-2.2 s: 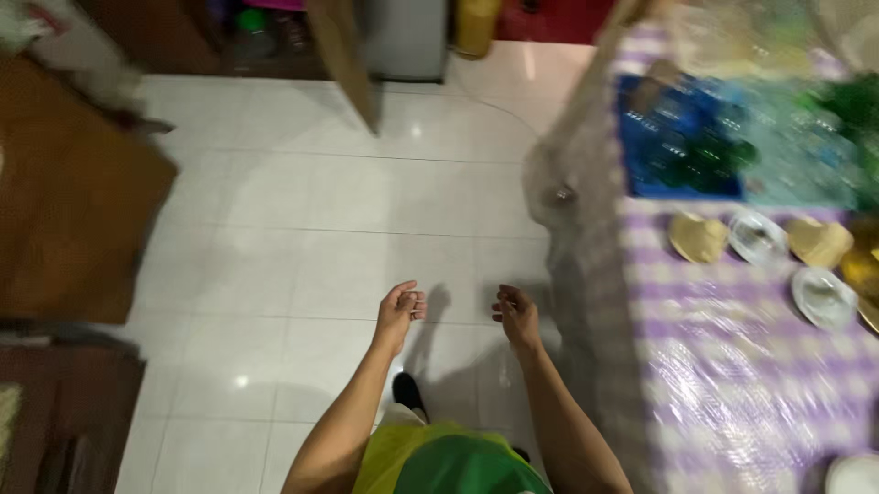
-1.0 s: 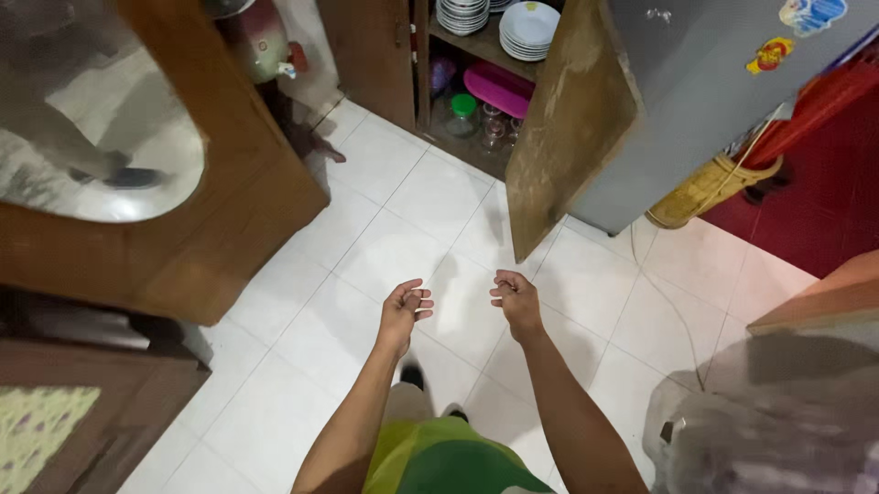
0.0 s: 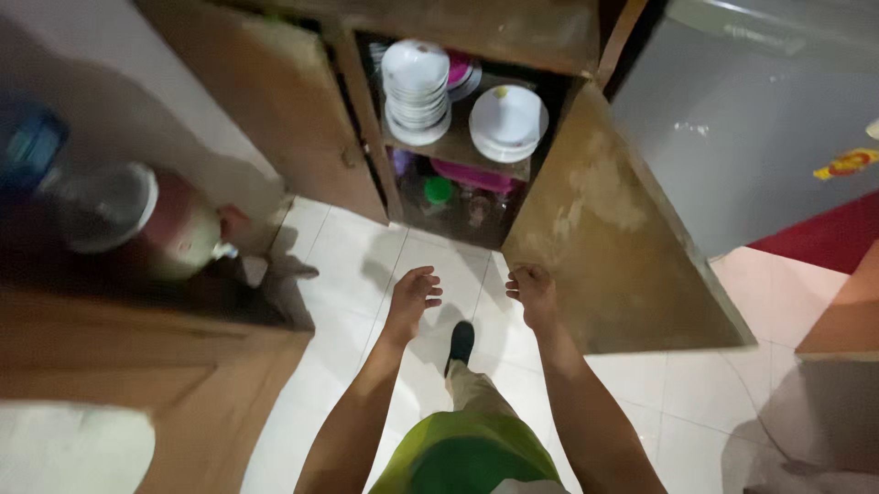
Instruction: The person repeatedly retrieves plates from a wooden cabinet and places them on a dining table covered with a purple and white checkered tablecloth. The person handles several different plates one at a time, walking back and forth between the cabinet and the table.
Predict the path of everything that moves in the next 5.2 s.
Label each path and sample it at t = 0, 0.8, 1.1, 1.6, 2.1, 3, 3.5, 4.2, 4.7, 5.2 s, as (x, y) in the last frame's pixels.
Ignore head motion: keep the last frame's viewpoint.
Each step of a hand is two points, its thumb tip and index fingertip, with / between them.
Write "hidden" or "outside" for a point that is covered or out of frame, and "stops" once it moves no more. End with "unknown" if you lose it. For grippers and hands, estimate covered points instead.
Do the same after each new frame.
white plate with yellow and red prints: (508, 117) (508, 117) (467, 239) (467, 250) (488, 251) (591, 462) outside outside outside outside
left hand: (428, 280)/(431, 270) (448, 226)/(444, 219) (440, 219)/(432, 217) (439, 226)/(429, 223) (458, 245)/(449, 233) (578, 421)/(592, 415) outside outside outside outside
right hand: (518, 268)/(512, 267) (494, 217)/(494, 218) (494, 214)/(499, 215) (495, 227)/(495, 222) (524, 264)/(531, 254) outside outside outside outside outside

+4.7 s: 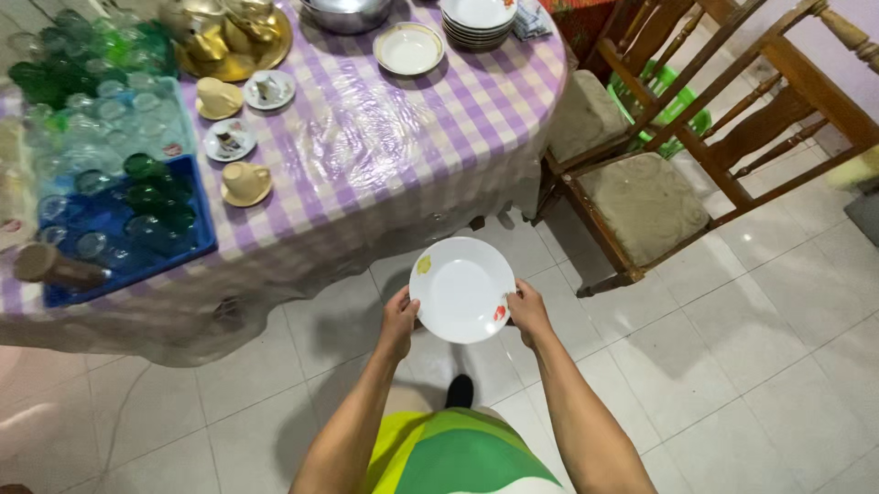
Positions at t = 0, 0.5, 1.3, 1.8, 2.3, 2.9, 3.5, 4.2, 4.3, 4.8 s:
white plate with yellow and red prints: (463, 290) (489, 186) (489, 21) outside outside (471, 0) outside hidden hidden hidden
left hand: (417, 301)/(418, 283) (443, 203)/(445, 192) (449, 41)/(448, 31) (445, 26)/(439, 21) (436, 37)/(424, 32) (436, 31)/(426, 31) (420, 102)/(413, 100) (385, 339)/(377, 336) (384, 366)/(376, 363) outside
right hand: (508, 297)/(500, 283) (532, 198)/(524, 184) (526, 43)/(524, 28) (510, 20)/(506, 8) (503, 17)/(499, 7) (500, 25)/(501, 11) (451, 45)/(443, 37) (377, 255)/(366, 259) (371, 280)/(361, 285) outside

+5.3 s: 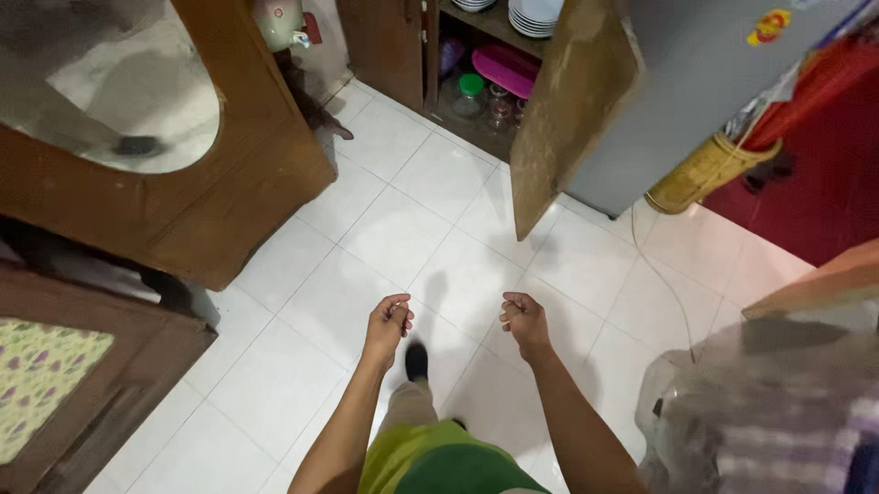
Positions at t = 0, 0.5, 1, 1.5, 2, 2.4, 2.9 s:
white plate with small dark print: (536, 7) (536, 7) (536, 7) (536, 7) (536, 7) (456, 77) (442, 86)
left hand: (405, 306)/(410, 299) (400, 188)/(405, 181) (401, 88)/(408, 87) (412, 56)/(414, 50) (438, 75)/(437, 73) (437, 58)/(424, 54) (419, 83)/(413, 80)
right hand: (508, 305)/(504, 299) (483, 197)/(480, 193) (472, 89)/(470, 91) (477, 53)/(475, 56) (480, 69)/(479, 73) (476, 69)/(479, 73) (459, 70)/(466, 71)

